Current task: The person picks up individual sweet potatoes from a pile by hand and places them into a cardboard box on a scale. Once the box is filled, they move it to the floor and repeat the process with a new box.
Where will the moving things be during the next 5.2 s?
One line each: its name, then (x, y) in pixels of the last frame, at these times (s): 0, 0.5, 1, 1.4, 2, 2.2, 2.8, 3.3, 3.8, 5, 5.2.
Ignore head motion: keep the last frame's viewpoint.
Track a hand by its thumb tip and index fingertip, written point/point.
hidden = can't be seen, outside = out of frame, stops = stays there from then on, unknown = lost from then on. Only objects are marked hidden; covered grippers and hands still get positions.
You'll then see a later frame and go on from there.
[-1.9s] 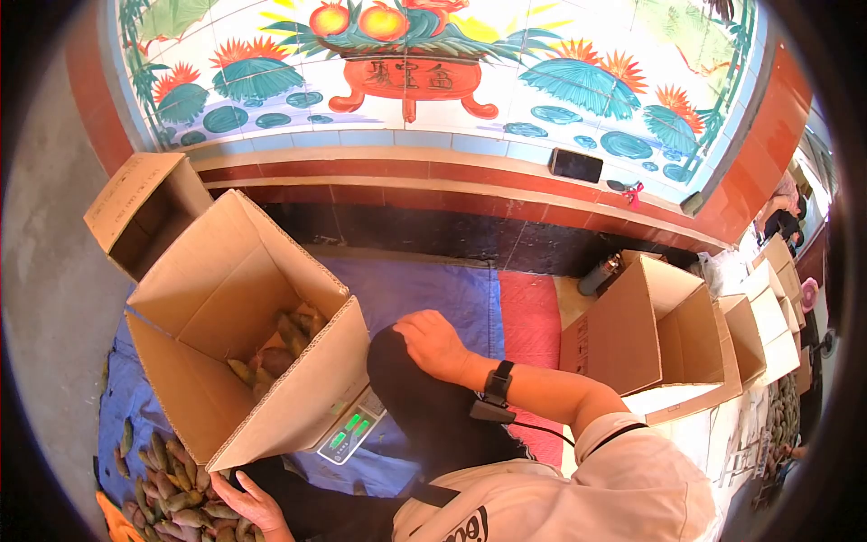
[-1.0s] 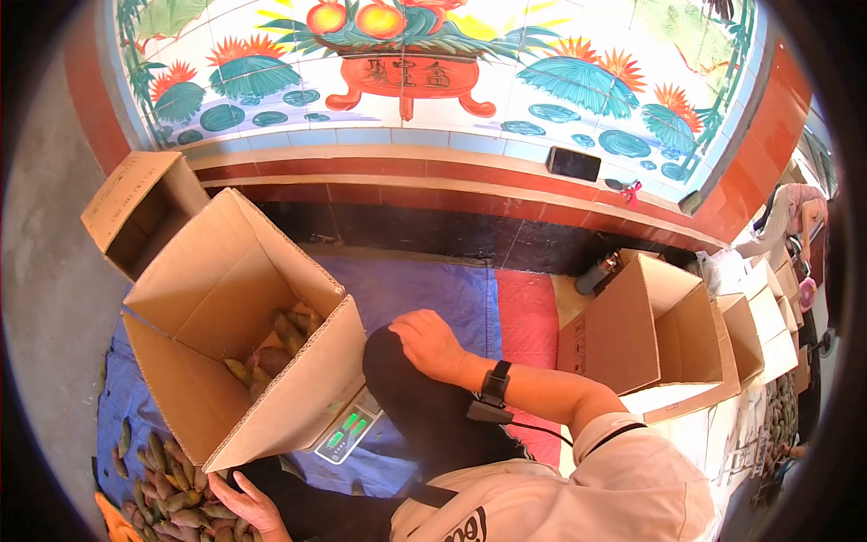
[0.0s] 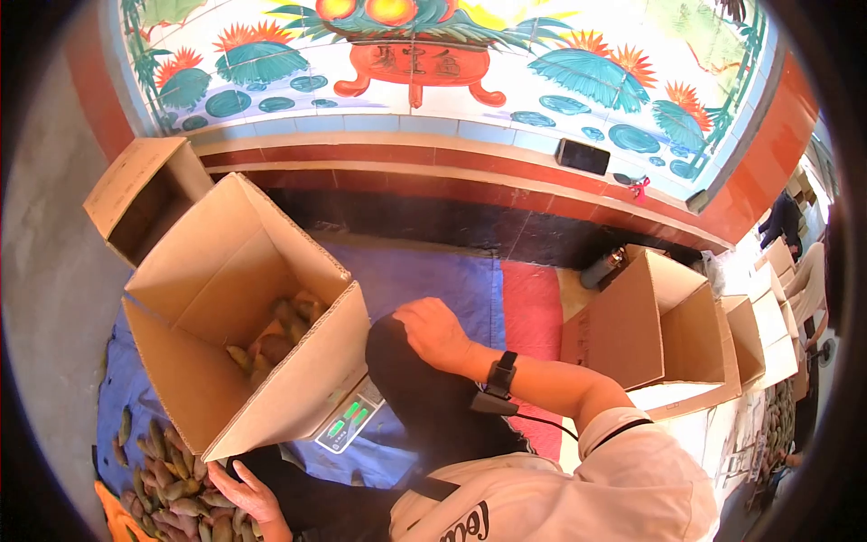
open cardboard box holding sweet potatoes: (249, 318) (249, 318) (249, 313) (247, 308) (255, 306) (257, 317) (349, 261) (489, 237) (537, 279) (542, 288) (542, 288)
left hand: (232, 463)/(205, 456) (236, 457)/(213, 450) (182, 444)/(177, 428) (175, 402)/(180, 416) (173, 388)/(178, 400) (175, 402)/(179, 413) (218, 326)/(212, 334) (367, 233)/(359, 238) (355, 286)/(360, 288) (275, 384)/(279, 389) (264, 386)/(265, 388)
right hand: (409, 331)/(399, 317) (400, 327)/(393, 310) (368, 257)/(362, 257) (318, 248)/(323, 248) (314, 258)/(320, 246) (328, 262)/(332, 255) (496, 269)/(491, 262) (609, 288)/(604, 278) (608, 311)/(610, 314) (734, 365)/(738, 357) (726, 384)/(730, 380)

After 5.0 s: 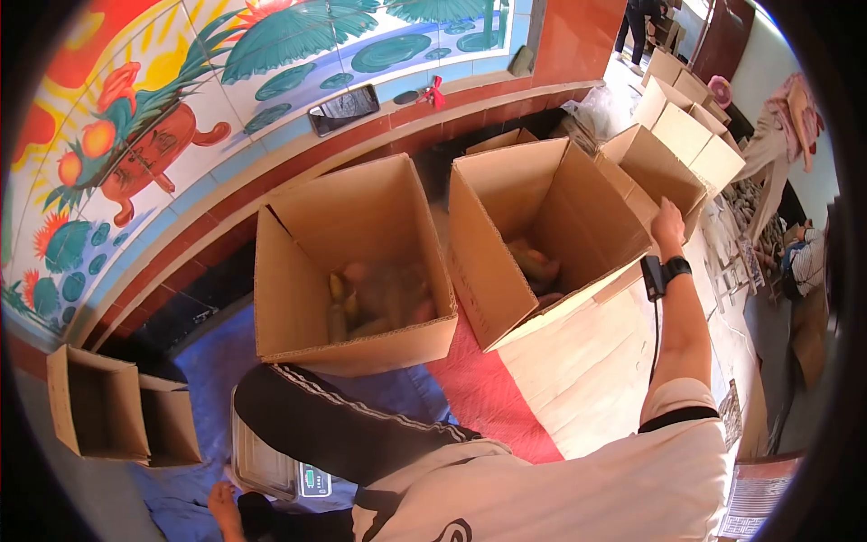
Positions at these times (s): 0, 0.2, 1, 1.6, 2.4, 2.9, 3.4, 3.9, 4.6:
empty open cardboard box: (650, 183) (655, 185) (669, 244) (710, 54) (95, 390) (166, 472) (171, 459) (178, 456) (178, 456)
left hand: (223, 484)/(229, 485) (219, 488)/(223, 489) (227, 497)/(225, 491) (223, 505)/(223, 501) (230, 532)/(227, 527) outside (240, 539)/(220, 539) stops
right hand: (660, 212)/(661, 200) (662, 235)/(665, 228) (674, 244)/(678, 241) (742, 113)/(755, 100) (86, 384)/(63, 351) (178, 464)/(166, 453) (188, 461)/(176, 455) (189, 409)/(165, 405) (337, 391)/(315, 384)

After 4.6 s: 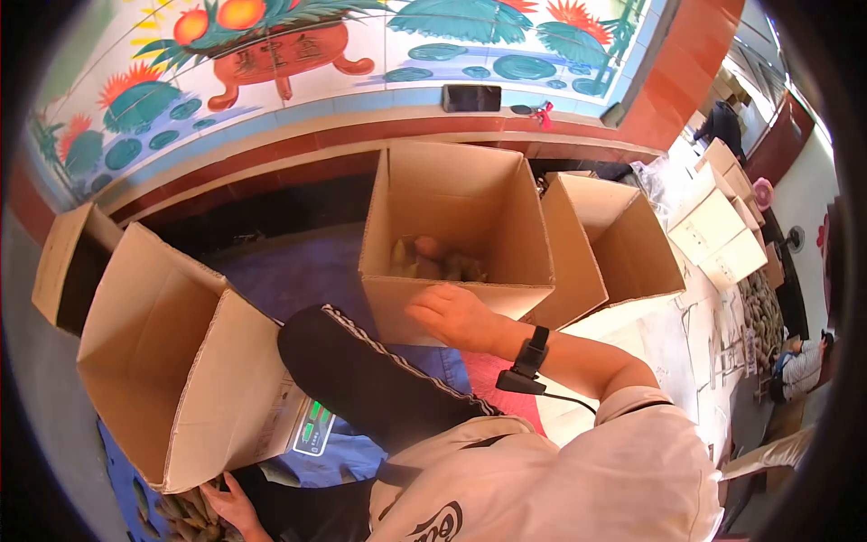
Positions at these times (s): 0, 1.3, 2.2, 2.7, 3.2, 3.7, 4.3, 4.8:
left hand: (223, 475)/(193, 470) (223, 475)/(192, 475) (230, 472)/(205, 470) (234, 471)/(202, 472) (236, 504)/(212, 504) outside outside outside
right hand: (431, 326)/(416, 311) (528, 322)/(522, 311) (363, 348)/(356, 348) (228, 329)/(202, 313) (221, 318)/(206, 300) (218, 320)/(198, 304) (216, 320)/(193, 308) (223, 447)/(185, 397)

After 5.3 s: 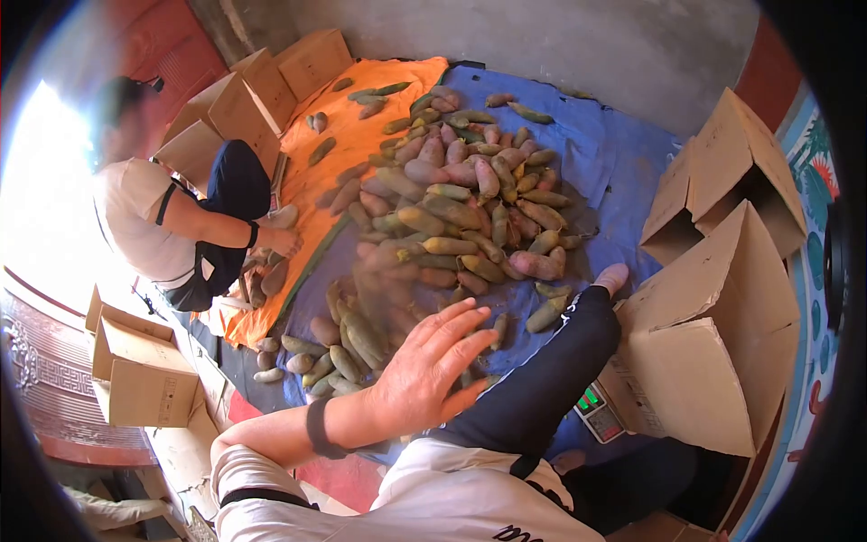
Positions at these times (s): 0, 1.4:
left hand: (479, 383)/(494, 331) (319, 245)/(298, 215)

